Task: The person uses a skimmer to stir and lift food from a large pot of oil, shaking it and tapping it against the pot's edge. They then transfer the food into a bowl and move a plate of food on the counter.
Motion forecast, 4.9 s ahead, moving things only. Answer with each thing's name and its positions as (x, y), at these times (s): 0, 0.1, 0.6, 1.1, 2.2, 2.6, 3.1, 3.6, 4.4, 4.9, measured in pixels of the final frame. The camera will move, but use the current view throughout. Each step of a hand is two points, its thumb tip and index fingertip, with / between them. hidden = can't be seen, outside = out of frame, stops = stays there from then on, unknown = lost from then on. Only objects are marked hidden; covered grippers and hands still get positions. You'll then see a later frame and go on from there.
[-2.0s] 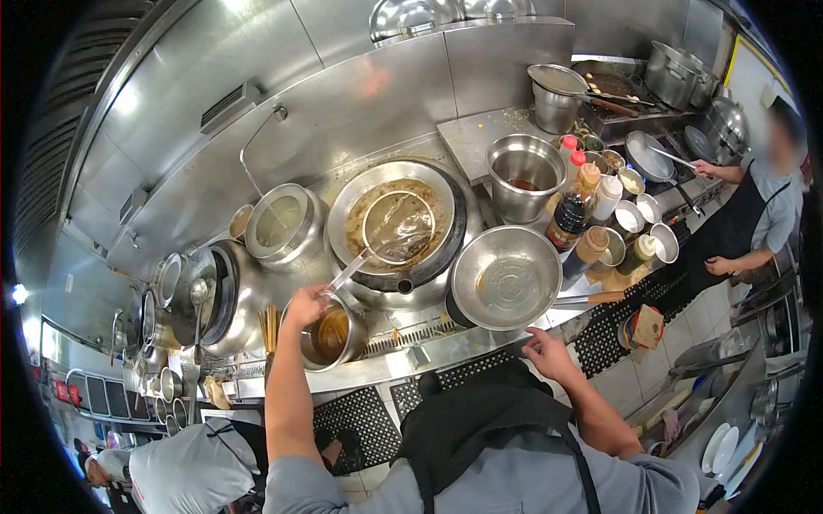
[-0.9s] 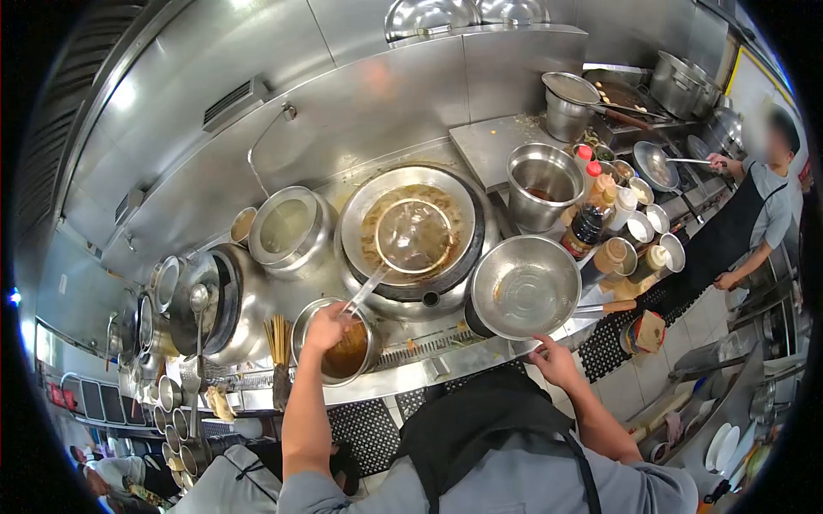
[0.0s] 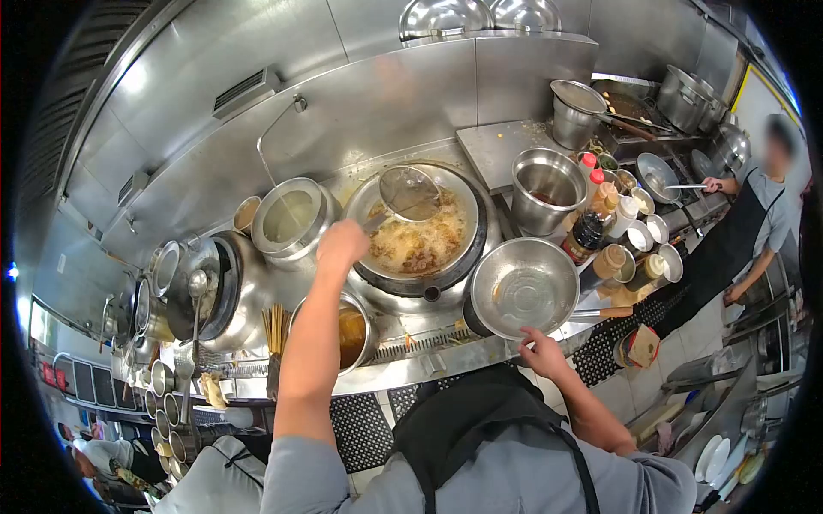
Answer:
long-handled wire mesh skimmer: (408, 194) (412, 192) (432, 196) (433, 196) (364, 194) (376, 196) (397, 235) (402, 209) (366, 122) (369, 117)
left hand: (355, 237)/(353, 234) (364, 224)/(361, 223) (407, 187)/(404, 184) (391, 225)/(386, 225) (322, 272)/(320, 258) (304, 268)/(299, 262) (316, 287)/(312, 284) (322, 271)/(323, 275) (335, 166)/(334, 167) (317, 168)/(322, 159)
right hand: (521, 350)/(524, 331) (522, 350)/(526, 331) (530, 355)/(533, 338) (532, 351)/(535, 334) (547, 397)/(540, 397) (559, 422)/(557, 421) (553, 392)/(547, 384) (552, 410)/(550, 409) (544, 447)/(541, 444) (552, 422)/(549, 418)

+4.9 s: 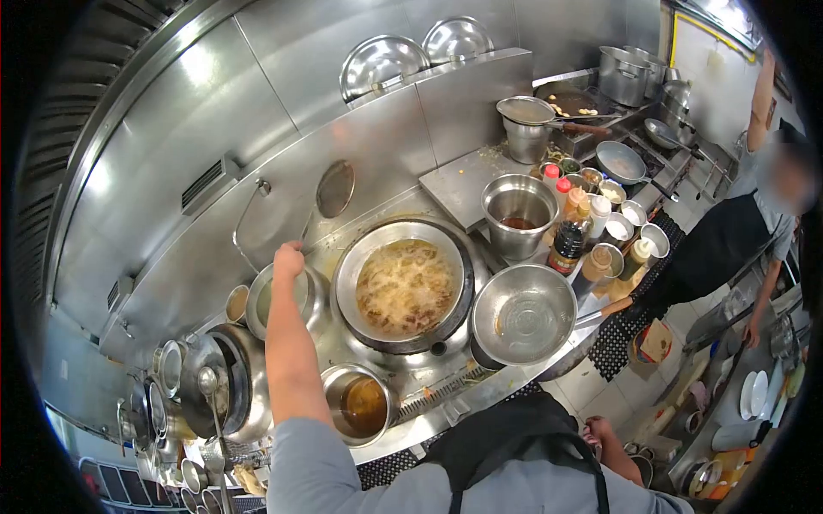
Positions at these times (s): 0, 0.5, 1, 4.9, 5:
long-handled wire mesh skimmer: (334, 191) (339, 234) (472, 208) (515, 458) (515, 458)
left hand: (297, 253)/(299, 243) (304, 278)/(301, 273) (418, 370)/(416, 352) unknown

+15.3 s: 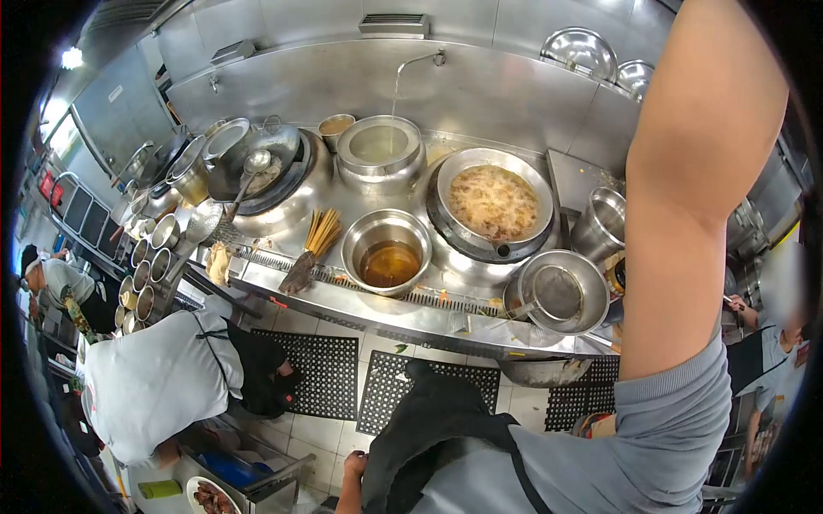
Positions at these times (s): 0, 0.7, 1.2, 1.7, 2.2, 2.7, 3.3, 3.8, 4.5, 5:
left hand: (368, 454)/(363, 453) (367, 456)/(361, 455) (364, 452)/(358, 451) (364, 452)/(358, 451) (367, 455)/(362, 456) (388, 392)/(381, 393) (527, 258)/(510, 245) (521, 251)/(505, 246) stops

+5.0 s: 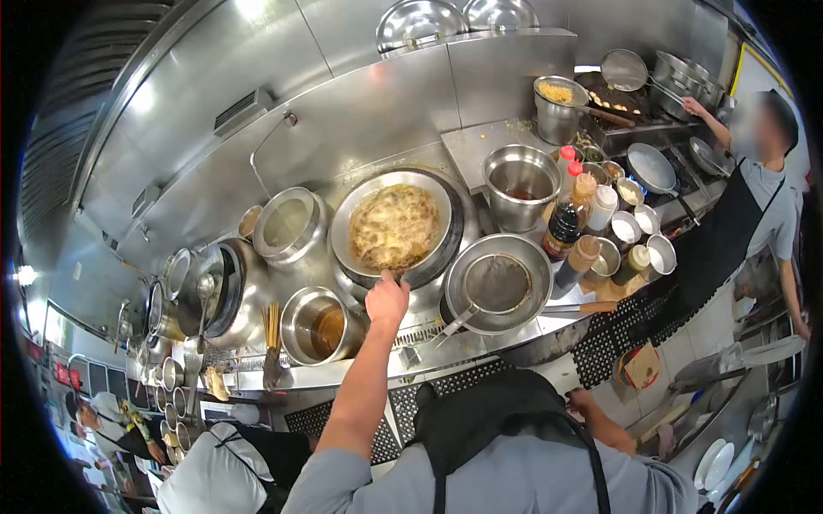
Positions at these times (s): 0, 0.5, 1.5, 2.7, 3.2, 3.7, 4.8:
left hand: (403, 282)/(387, 283) (401, 284)/(387, 284) (402, 288)/(385, 286) (387, 324)/(384, 324) (391, 336)/(388, 342) (413, 339)/(407, 352) (510, 377)/(498, 378)

